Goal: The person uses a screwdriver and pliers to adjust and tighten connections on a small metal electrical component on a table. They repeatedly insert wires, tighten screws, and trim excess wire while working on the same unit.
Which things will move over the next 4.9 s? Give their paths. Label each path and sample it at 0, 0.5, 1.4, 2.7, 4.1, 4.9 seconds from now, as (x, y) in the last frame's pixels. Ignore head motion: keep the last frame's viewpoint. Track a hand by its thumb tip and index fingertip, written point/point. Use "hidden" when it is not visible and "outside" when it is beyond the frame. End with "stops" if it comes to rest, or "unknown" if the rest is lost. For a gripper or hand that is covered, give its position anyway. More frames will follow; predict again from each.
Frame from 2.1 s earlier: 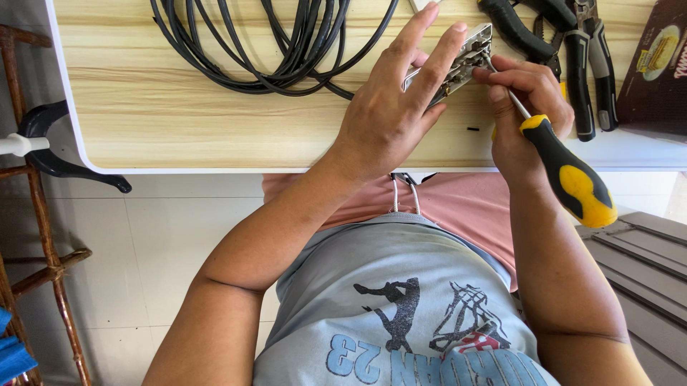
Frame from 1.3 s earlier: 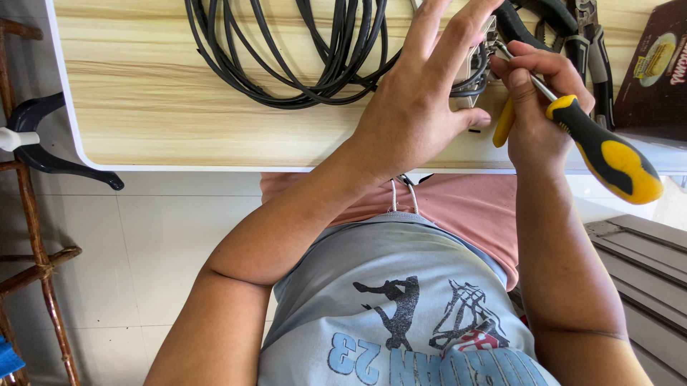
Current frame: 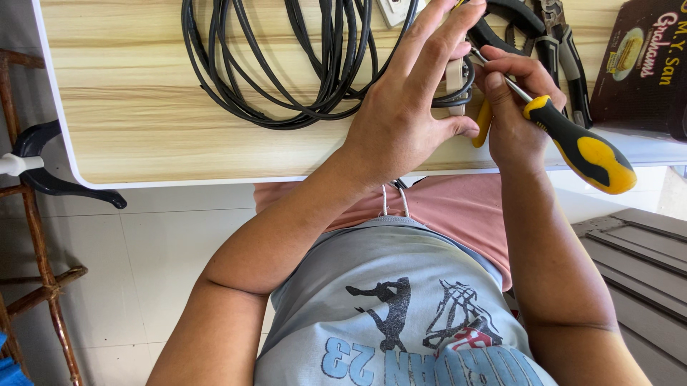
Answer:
yellow and black screwdriver: (553, 121) (549, 124) (532, 127) (653, 92) (521, 132) (510, 106)
open power socket with metal contacts: (456, 75) (449, 71) (423, 66) (425, 84) (430, 82) (423, 82)
coiled black cable: (286, 59) (274, 61) (253, 56) (244, 49) stops
left hand: (476, 138)/(469, 23) (465, 127)/(448, 22) (430, 102)/(388, 11) (395, 125)/(398, 82) (411, 117)/(403, 81) (408, 114)/(398, 81)
right hand: (491, 71)/(491, 64) (489, 72)/(487, 64) (473, 76)/(473, 67) (582, 92)/(571, 96) (442, 99)/(448, 88) (430, 92)/(432, 84)

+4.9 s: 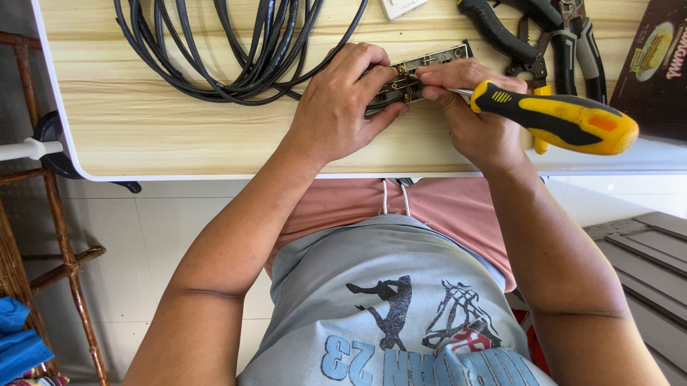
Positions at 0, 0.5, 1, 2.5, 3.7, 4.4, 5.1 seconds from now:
yellow and black screwdriver: (509, 104) (493, 112) (503, 75) (495, 95) outside (443, 17) (422, 23)
right hand: (425, 87)/(427, 79) (428, 91)/(421, 83) (422, 74)/(424, 67) (420, 83)/(424, 75) (476, 30)/outside (426, 31)/(428, 31) (404, 53)/(426, 28)

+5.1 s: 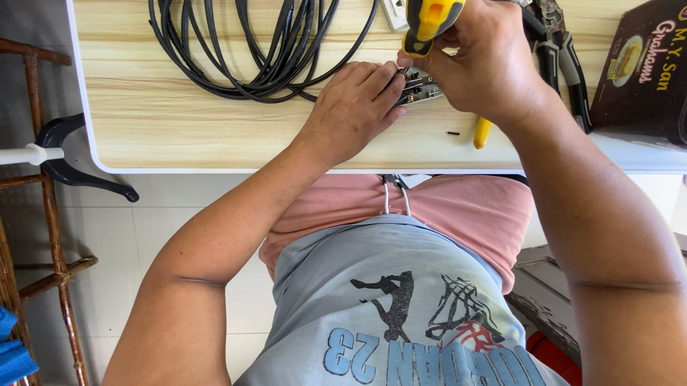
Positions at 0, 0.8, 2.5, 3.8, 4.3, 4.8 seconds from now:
yellow and black screwdriver: (423, 30) (421, 21) (419, 32) (418, 30) (406, 28) (396, 9)
right hand: (407, 57)/(427, 34) (436, 31)/(417, 16) (418, 16)/outside (440, 16)/outside (404, 16)/(422, 4) (381, 22)/(410, 2)

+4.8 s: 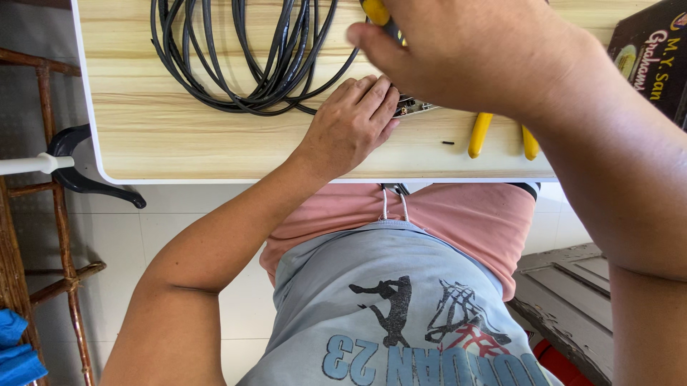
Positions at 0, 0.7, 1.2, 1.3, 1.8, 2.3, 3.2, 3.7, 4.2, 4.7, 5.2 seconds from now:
yellow and black screwdriver: (386, 21) (410, 17) (459, 23) (468, 25) (510, 31) (510, 94) (464, 77) (456, 58) stops
right hand: (372, 34)/(400, 14) (386, 40)/(417, 18) unknown

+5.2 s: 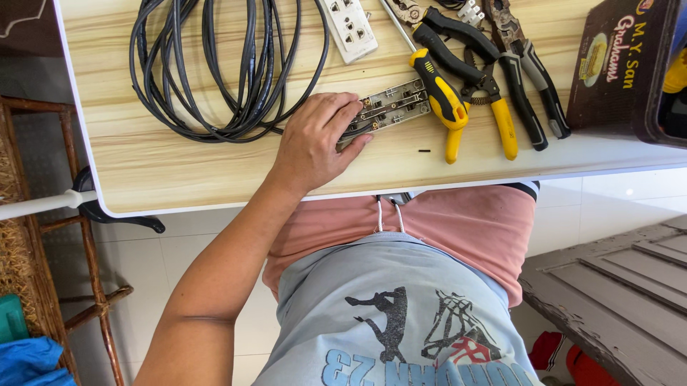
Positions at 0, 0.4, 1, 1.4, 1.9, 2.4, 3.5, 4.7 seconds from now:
open power socket with metal contacts: (381, 110) (382, 110) (384, 109) (384, 108) (386, 134) stops
dark gray utility knife: hidden hidden hidden (416, 137) (451, 132) (431, 150) (416, 147) (405, 162)
left hand: (368, 137)/(357, 105) (369, 139)/(358, 105) (371, 139)/(360, 105) (375, 137)/(364, 104) (367, 156)/(367, 127) (373, 155)/(368, 126) stops
right hand: (486, 87)/(486, 74) (486, 102)/(488, 85) (582, 120)/(595, 91) (430, 162)/(438, 160) (467, 161)/(477, 137) (447, 170)/(453, 142) (430, 166)/(436, 138) (419, 197)/(422, 159)

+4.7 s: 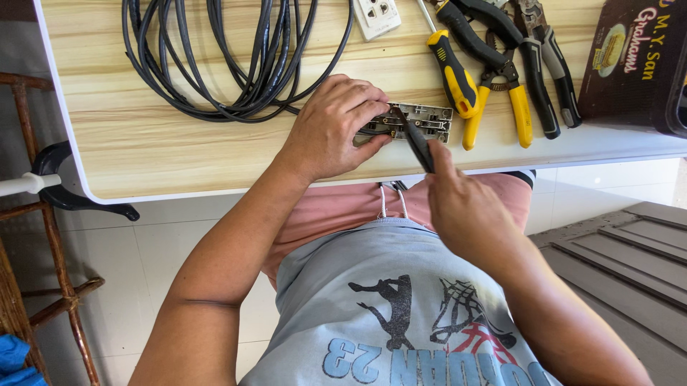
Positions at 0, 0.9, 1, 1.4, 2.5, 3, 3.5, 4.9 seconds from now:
dark gray utility knife: (420, 147) (430, 136) (430, 135) (432, 131) (429, 135) (427, 141) (429, 141) (446, 136)
left hand: (386, 139)/(383, 112) (390, 147)/(384, 111) (389, 148)/(384, 110) (389, 148)/(385, 111) (387, 144)/(385, 107) (359, 123)/(374, 89) (359, 113)/(366, 103) (395, 142)/(384, 107)
right hand: (434, 183)/(437, 144) (449, 169)/(440, 133) (449, 169)/(439, 132) (458, 152)/(441, 125) (451, 162)/(438, 128) (446, 167)/(436, 132) (452, 166)/(440, 130) (461, 157)/(453, 126)

